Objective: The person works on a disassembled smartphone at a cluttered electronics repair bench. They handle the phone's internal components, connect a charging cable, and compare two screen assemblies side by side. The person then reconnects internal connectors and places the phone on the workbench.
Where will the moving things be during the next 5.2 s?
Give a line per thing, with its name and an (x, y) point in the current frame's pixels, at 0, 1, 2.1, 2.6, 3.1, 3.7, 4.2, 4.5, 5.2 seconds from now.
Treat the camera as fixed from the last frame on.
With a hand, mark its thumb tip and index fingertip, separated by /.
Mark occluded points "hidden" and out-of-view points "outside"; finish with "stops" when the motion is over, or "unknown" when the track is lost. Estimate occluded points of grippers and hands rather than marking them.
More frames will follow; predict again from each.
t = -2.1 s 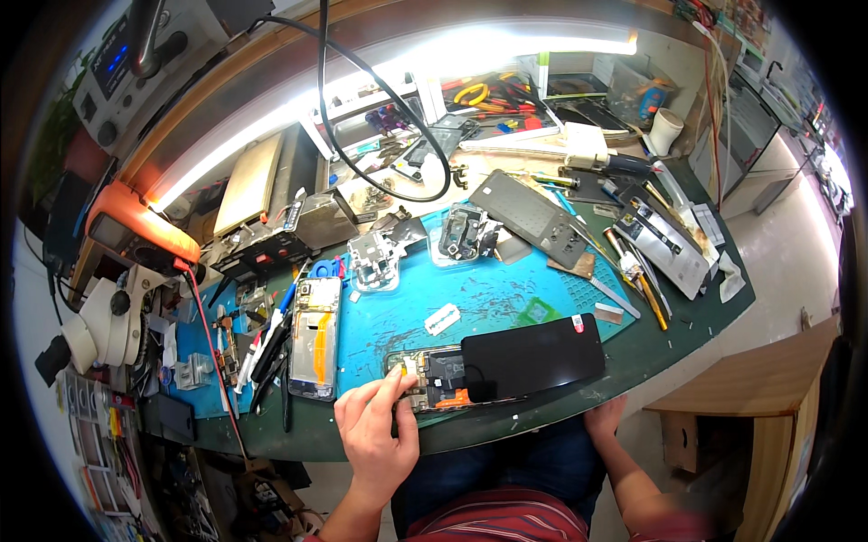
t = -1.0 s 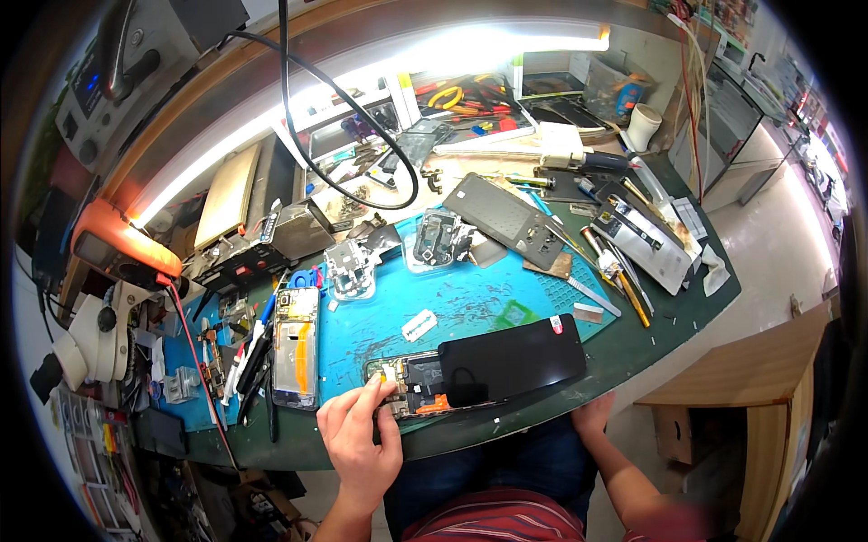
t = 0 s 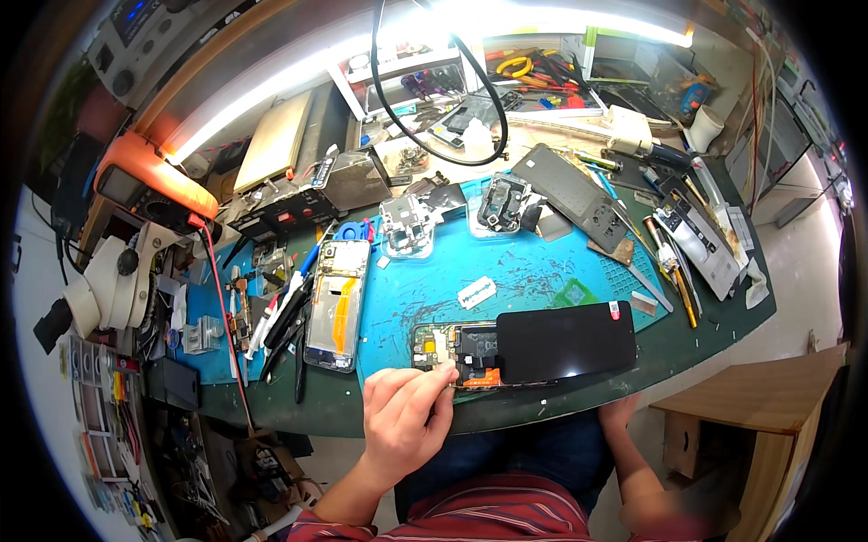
black phone screen assembly: (566, 343) (566, 343) (578, 344) (571, 341) (566, 336) (542, 353) (538, 351) stops
silver phone back panel: (698, 244) (698, 244) (698, 244) (698, 244) (698, 244) (698, 244) (698, 244) (698, 244) (716, 215)
left hand: (437, 388)/(446, 363) (472, 399)/(465, 319) (474, 403)/(471, 324) (446, 396)/(450, 362) (446, 395)/(446, 363) (442, 393)/(445, 361) (446, 401)/(440, 358) (478, 417)/(472, 329) (450, 402)/(405, 307)
right hand: (599, 387)/(617, 370) (601, 434)/(616, 415) (606, 381)/(618, 292) (602, 376)/(607, 296) (598, 370)/(603, 297) (576, 393)/(576, 305) (571, 388)/(576, 304) (661, 305)/(677, 268) (726, 268)/(746, 226)

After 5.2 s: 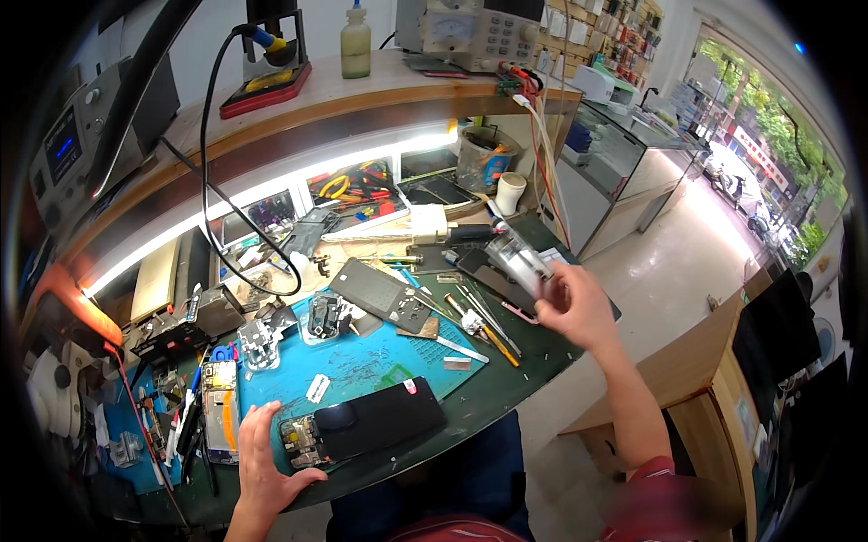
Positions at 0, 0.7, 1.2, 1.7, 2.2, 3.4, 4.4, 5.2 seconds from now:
silver phone back panel: (521, 266) (562, 291) stops
small white charger plug: (471, 321) (471, 321) (471, 321) (471, 321) (470, 315) (499, 306) stops
left hand: (329, 477)/(269, 407) (329, 475)/(294, 402) (328, 465)/(297, 398) (324, 467)/(280, 403) (306, 452)/(269, 405) (320, 465)/(314, 439) (303, 460)/(282, 433) (288, 450)/(272, 424)
right hand: (545, 304)/(558, 261) (449, 416)/(438, 355) (398, 441)/(366, 381) (499, 332)/(498, 316) (482, 329)/(481, 316) (415, 435)/(389, 377) (519, 260)/(517, 240) (450, 100)/(487, 72)

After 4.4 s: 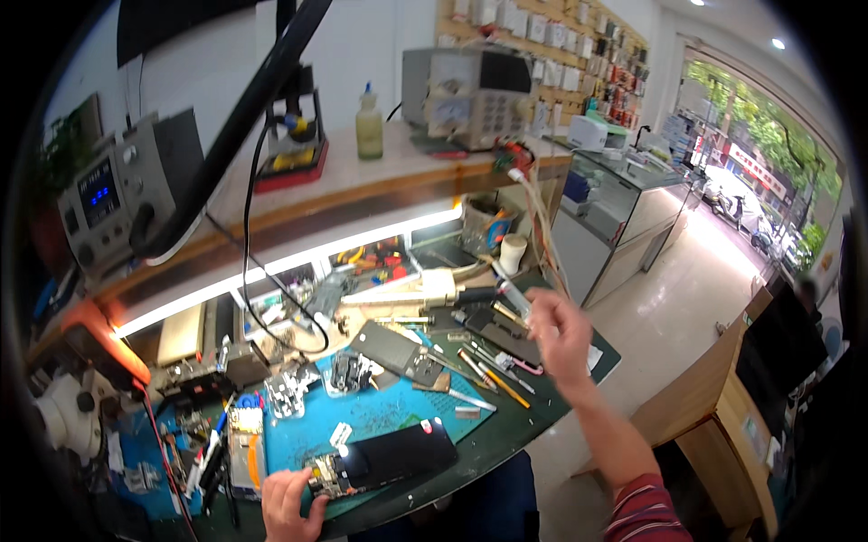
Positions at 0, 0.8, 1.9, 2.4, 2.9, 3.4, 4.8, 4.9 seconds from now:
black phone screen assembly: (397, 454) (397, 454) (397, 454) (397, 454) (397, 454) (397, 454) (357, 453) (361, 461)
white multi-head charging cable: (547, 244) (547, 244) (617, 293) (553, 407) (539, 456) (504, 453) (535, 421) (533, 421)
left hand: (324, 499)/(305, 474) (310, 490)/(296, 465) (301, 482)/(290, 464) (549, 484)/(554, 483) (527, 527)/(541, 540) (482, 537)/(483, 511) (360, 484)/(349, 422) (356, 488)/(348, 432)
right hand: (519, 320)/(517, 302) (453, 180)/(485, 149) (627, 316)/(632, 320) (551, 451)/(542, 458) (590, 487)/(585, 490) (592, 447)/(585, 441) (447, 440)/(447, 436) (435, 445)/(436, 441)

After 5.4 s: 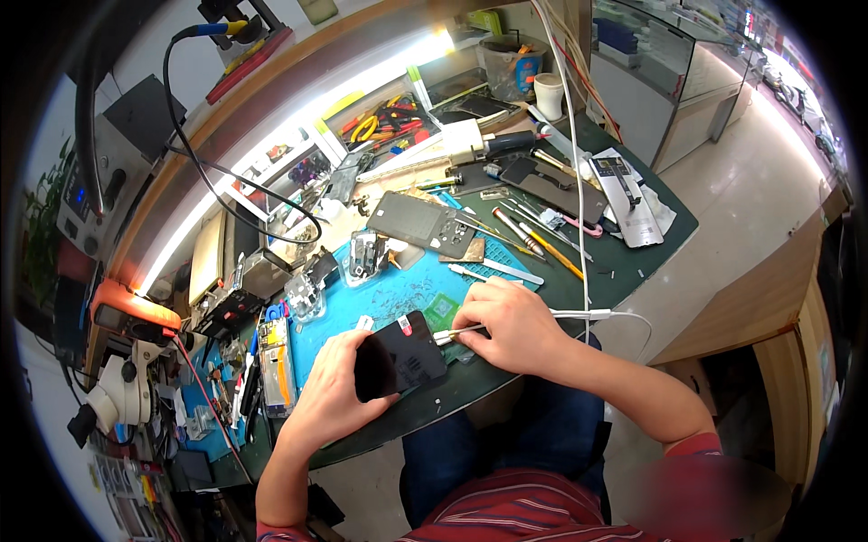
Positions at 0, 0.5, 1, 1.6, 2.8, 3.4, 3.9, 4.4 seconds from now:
black phone screen assembly: (388, 362) (384, 361) (410, 351) (419, 355) (419, 355) (419, 355) (419, 355) (420, 341)
white multi-head charging cable: (586, 301) (586, 301) (584, 274) stops
left hand: (389, 398)/(368, 333) (393, 395)/(368, 332) (414, 390)/(392, 319) (429, 390)/(402, 315) (324, 362)/(306, 335) (367, 418)/(347, 337) (364, 411)/(348, 340) (360, 402)/(340, 354)
right hand: (463, 337)/(465, 331) (456, 322)/(459, 315) (491, 288)/(487, 255) (551, 352)/(544, 340) (577, 389)/(574, 376) (580, 394)/(579, 375) (455, 398)/(424, 337) (450, 372)/(421, 326)

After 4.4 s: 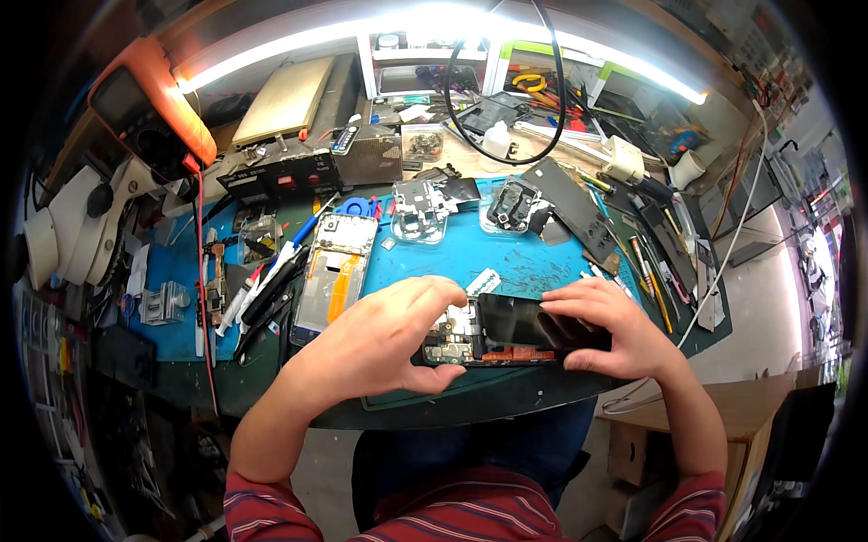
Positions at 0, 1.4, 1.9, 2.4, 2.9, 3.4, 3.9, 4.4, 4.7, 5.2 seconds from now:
black phone screen assembly: (545, 324) (541, 283) (536, 281) (534, 280) (524, 291) (530, 338) (520, 304) (523, 293) (522, 294) (530, 337)
opened smartphone body: (488, 339) (501, 323) (499, 327) (497, 322) (492, 331) (482, 340) (494, 339) stops
left hand: (453, 366)/(460, 302) (451, 339)/(460, 309) (451, 354)/(459, 314) (454, 349)/(457, 312) (441, 364)/(460, 320) (436, 378)/(461, 325) (494, 315)/(510, 294) (476, 295)/(512, 278) (479, 291)/(502, 275) (468, 364)/(494, 355)
right hand: (564, 366)/(551, 309) (579, 281)/(570, 293) (577, 277)/(566, 290) (575, 273)/(573, 291) (571, 297)/(558, 299) (548, 373)/(548, 329) (562, 325)/(563, 303) (591, 309)/(581, 290) (591, 308)/(589, 291) (571, 375)/(570, 358)

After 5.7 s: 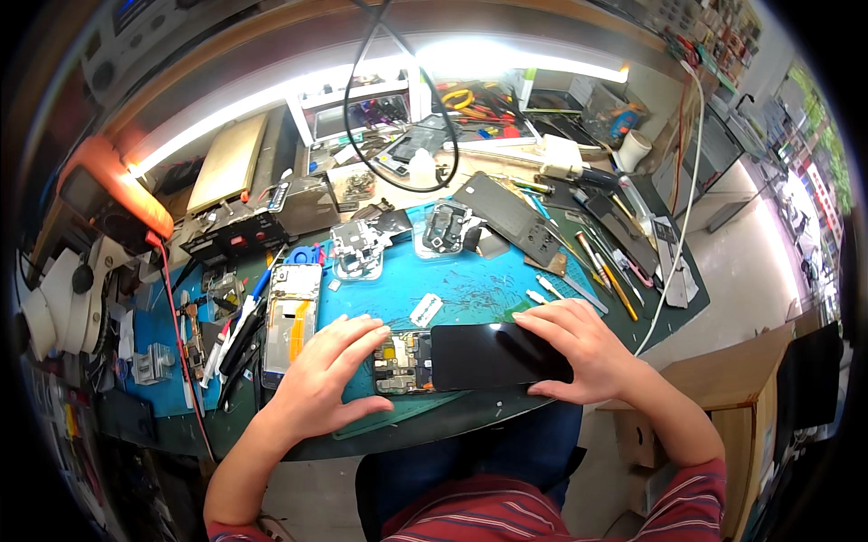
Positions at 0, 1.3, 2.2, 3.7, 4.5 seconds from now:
black phone screen assembly: (502, 355) (496, 349) (510, 337) (505, 316) (505, 316)
left hand: (390, 403)/(388, 332) (413, 399)/(405, 326) (411, 404)/(398, 323) (407, 400)/(389, 311) (407, 399)/(401, 357)
right hand: (534, 392)/(519, 319) (569, 350)/(566, 340) (532, 331)/(528, 316) (440, 360)/(437, 351) (428, 362)/(436, 354)

